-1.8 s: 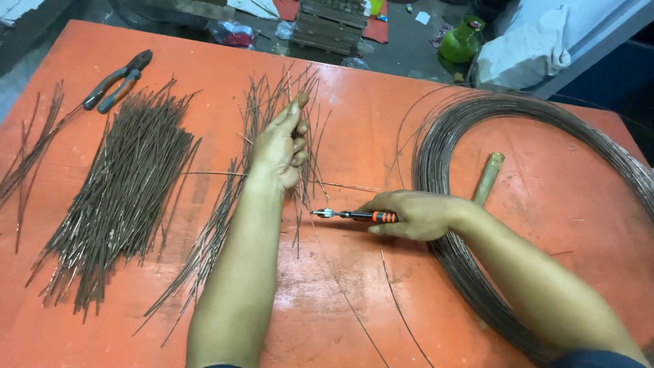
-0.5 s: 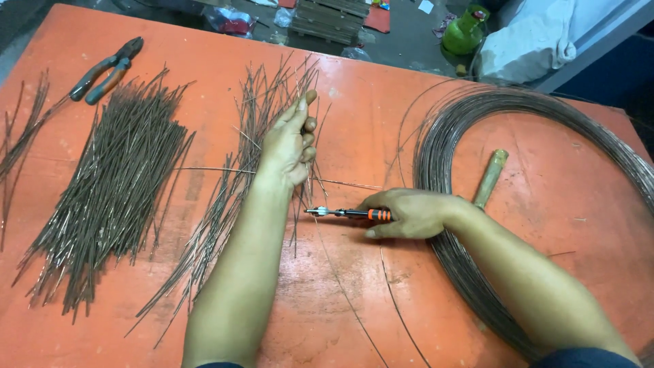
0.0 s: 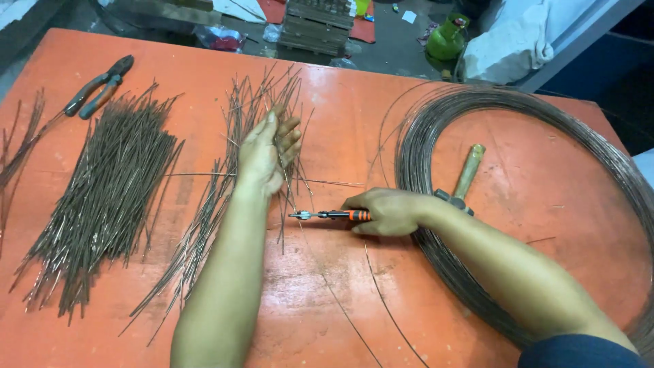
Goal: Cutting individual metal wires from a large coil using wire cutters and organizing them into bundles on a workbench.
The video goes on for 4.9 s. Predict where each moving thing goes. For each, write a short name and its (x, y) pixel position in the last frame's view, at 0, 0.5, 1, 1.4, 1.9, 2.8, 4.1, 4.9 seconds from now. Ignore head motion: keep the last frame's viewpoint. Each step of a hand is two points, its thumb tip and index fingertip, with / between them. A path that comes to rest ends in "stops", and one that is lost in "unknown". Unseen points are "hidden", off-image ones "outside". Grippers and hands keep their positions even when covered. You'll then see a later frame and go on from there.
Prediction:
orange and black wire cutters: (333, 215) (346, 181) (349, 173) (346, 174) (343, 173) (331, 216) (344, 169) (340, 170)
long wire strand from the coil: (327, 284) (339, 267) (340, 273) (330, 280) (320, 273) (327, 280) (346, 273) (328, 275)
short straight guide wire: (282, 164) (273, 202) (315, 231) (312, 229) (297, 219) (275, 166) (305, 224) (312, 222)
left hand: (272, 114)/(280, 107) (277, 159)/(285, 153) (317, 194)/(329, 188) (312, 192)/(327, 190) (295, 184)/(308, 182) (263, 116)/(279, 116) (306, 186)/(321, 183) (307, 186)/(321, 190)
right hand: (354, 231)/(342, 217) (360, 209)/(356, 194) (361, 200)/(362, 189) (355, 198)/(354, 192) (354, 196)/(363, 198) (347, 234)/(352, 229) (355, 192)/(360, 190) (346, 188)/(350, 190)

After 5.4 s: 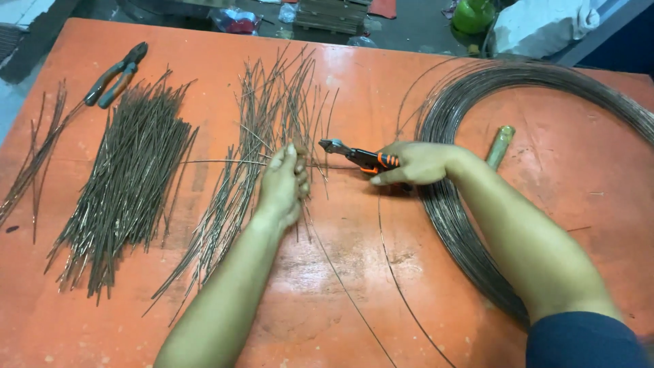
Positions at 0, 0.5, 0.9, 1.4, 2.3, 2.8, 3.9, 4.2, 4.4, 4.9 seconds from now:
orange and black wire cutters: (362, 157) (347, 196) (343, 200) (349, 188) (355, 153) (354, 153) (343, 204) (345, 207) (345, 206) (346, 197)
long wire strand from the coil: (332, 266) (335, 266) (337, 265) (345, 258) (339, 263) (333, 259) (333, 272) (340, 270) (339, 270) (342, 266)
short straight guide wire: (300, 189) (285, 146) (286, 145) (281, 151) (320, 210) (321, 208) (284, 152) (288, 154) (293, 152) (277, 162)
left hand: (289, 146)/(303, 150) (273, 90)/(287, 96) (272, 91)/(286, 96) (269, 106)/(285, 103) (317, 173)/(335, 176) (318, 173)/(332, 178) (270, 98)/(284, 104) (275, 99)/(287, 104) (279, 101)/(292, 104) (266, 120)/(282, 115)
right hand: (375, 183)/(383, 180) (363, 216)/(369, 210) (359, 218)/(360, 213) (365, 205)/(365, 200) (369, 172)/(369, 172) (364, 173)/(374, 175) (360, 223)/(365, 218) (361, 227)/(369, 222) (360, 225)/(367, 221) (363, 215)/(368, 214)

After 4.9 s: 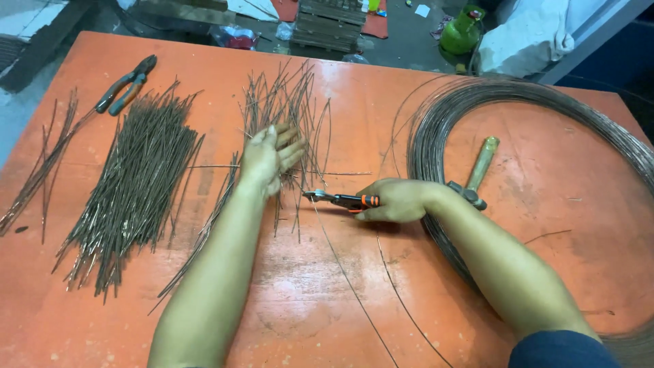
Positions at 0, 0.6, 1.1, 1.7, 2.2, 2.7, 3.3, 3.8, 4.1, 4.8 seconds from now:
orange and black wire cutters: (344, 200) (345, 165) (345, 166) (341, 169) (349, 169) (346, 209) (339, 211) (345, 191) (349, 166) (345, 168)
long wire strand from the coil: (341, 266) (343, 267) (332, 269) (329, 275) (327, 277) (333, 276) (337, 277) (344, 271) (354, 273) (332, 273)
short straight guide wire: (279, 169) (313, 225) (313, 220) (312, 224) (302, 211) (282, 160) (286, 159) (276, 174) (307, 224) (312, 225)
left hand: (269, 128)/(284, 125) (313, 187)/(328, 187) (311, 185)/(323, 191) (308, 189)/(318, 196) (295, 172)/(306, 178) (269, 112)/(281, 117) (273, 110)/(284, 116) (266, 131)/(283, 131) (310, 184)/(327, 184) (311, 189)/(323, 193)
right hand: (361, 217)/(365, 217) (357, 186)/(365, 189) (360, 186)/(362, 187) (351, 190)/(359, 191) (359, 195)/(367, 199) (362, 228)/(365, 223) (355, 227)/(358, 224) (362, 210)/(362, 208) (362, 189)/(367, 190) (359, 190)/(360, 190)

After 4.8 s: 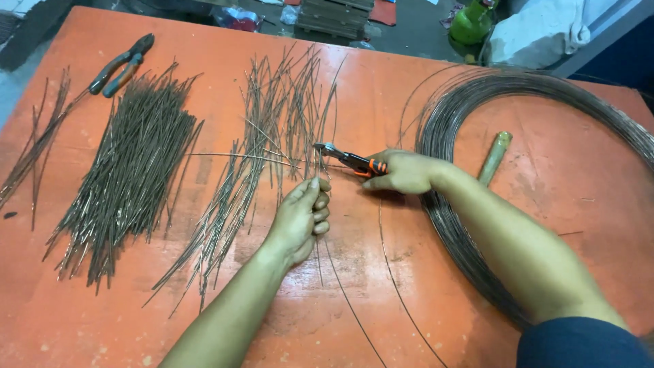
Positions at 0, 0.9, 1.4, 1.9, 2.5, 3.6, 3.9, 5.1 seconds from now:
orange and black wire cutters: (352, 160) (354, 162) (347, 206) (344, 212) (342, 212) (349, 154) (349, 153) (344, 159)
long wire strand from the coil: (335, 270) (330, 277) (332, 276) (334, 277) (333, 274) (328, 267) (327, 263) (316, 267)
short straight guide wire: (316, 220) (304, 205) (282, 156) (286, 156) (291, 156) (308, 216) stops
left hand: (316, 181)/(328, 187) (298, 164)/(310, 170) (268, 104)/(279, 111) (269, 101)/(282, 108) (278, 103)/(289, 110) (309, 177)/(326, 181) (310, 173)/(324, 176) (302, 176)/(310, 186)
right hand: (366, 184)/(366, 184) (367, 187)/(371, 185) (365, 227)/(370, 222) (360, 232)/(366, 230) (360, 230)/(367, 227) (361, 180)/(364, 178) (361, 177)/(363, 176) (351, 182)/(356, 182)

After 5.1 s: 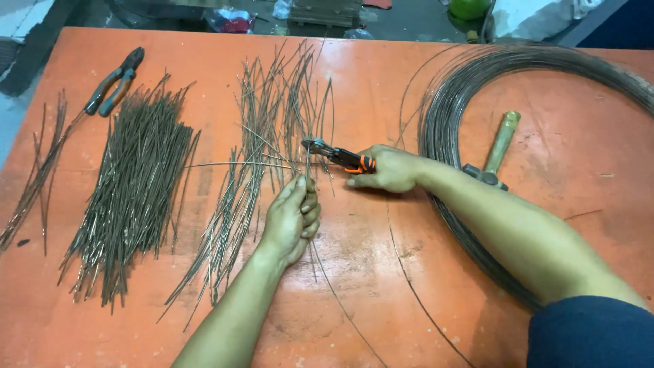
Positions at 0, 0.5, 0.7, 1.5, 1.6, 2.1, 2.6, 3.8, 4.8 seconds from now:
orange and black wire cutters: (342, 157) (348, 182) (348, 208) (343, 212) (343, 211) (342, 204) (350, 151) (347, 158) (349, 213)
long wire strand from the coil: (323, 270) (324, 273) (332, 275) (333, 276) (334, 276) (334, 274) (337, 266) (325, 275) (347, 273)
short straight guide wire: (309, 217) (282, 186) (276, 161) (281, 159) (283, 159) (274, 160) (309, 220) (309, 218) (279, 158)
left hand: (301, 179)/(310, 189) (264, 134)/(276, 141) (259, 109)/(270, 115) (262, 106)/(273, 111) (264, 104)/(275, 111) (258, 111)/(275, 112) (309, 178)/(327, 180) (307, 180)/(317, 191) (256, 107)/(267, 112)
right hand: (352, 180)/(357, 180) (368, 204)/(375, 201) (367, 226)/(373, 221) (363, 230)/(369, 227) (361, 229)/(369, 226) (361, 222)/(363, 219) (364, 178)/(365, 174) (355, 180)/(360, 180) (367, 231)/(373, 226)

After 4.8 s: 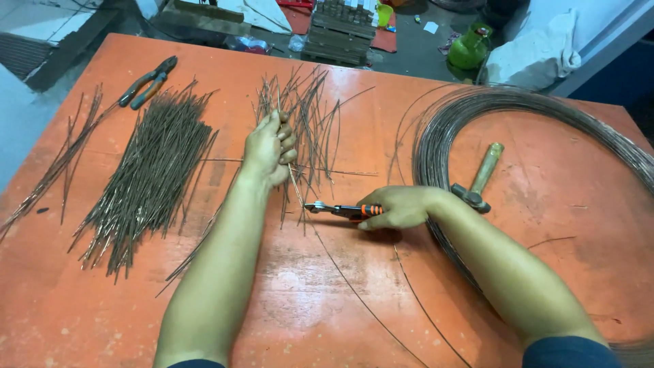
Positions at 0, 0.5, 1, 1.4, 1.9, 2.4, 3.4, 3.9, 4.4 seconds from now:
orange and black wire cutters: (346, 212) (343, 212) (345, 212) (342, 212) (345, 166) (343, 162) (341, 164) (339, 168) (339, 171)
long wire strand from the coil: (339, 271) (340, 271) (339, 270) (335, 269) (373, 263) (346, 270) (337, 264) (340, 273) (339, 275)
short straight guide wire: (287, 158) (291, 158) (294, 158) (295, 157) (298, 209) (316, 219) (314, 215) (316, 220) (315, 221)
left hand: (273, 112)/(282, 117) (280, 111)/(289, 117) (282, 112)/(292, 117) (286, 112)/(297, 118) (295, 174)/(311, 175) (307, 185)/(323, 187) (307, 182)/(317, 190) (307, 188)/(316, 197) (307, 189)/(315, 198)
right hand: (361, 228)/(367, 226) (358, 229)/(364, 228) (359, 230)/(365, 228) (358, 230)/(362, 227) (357, 189)/(355, 184) (356, 182)/(361, 185) (356, 179)/(358, 182) (351, 185)/(347, 185) (350, 189)/(358, 192)

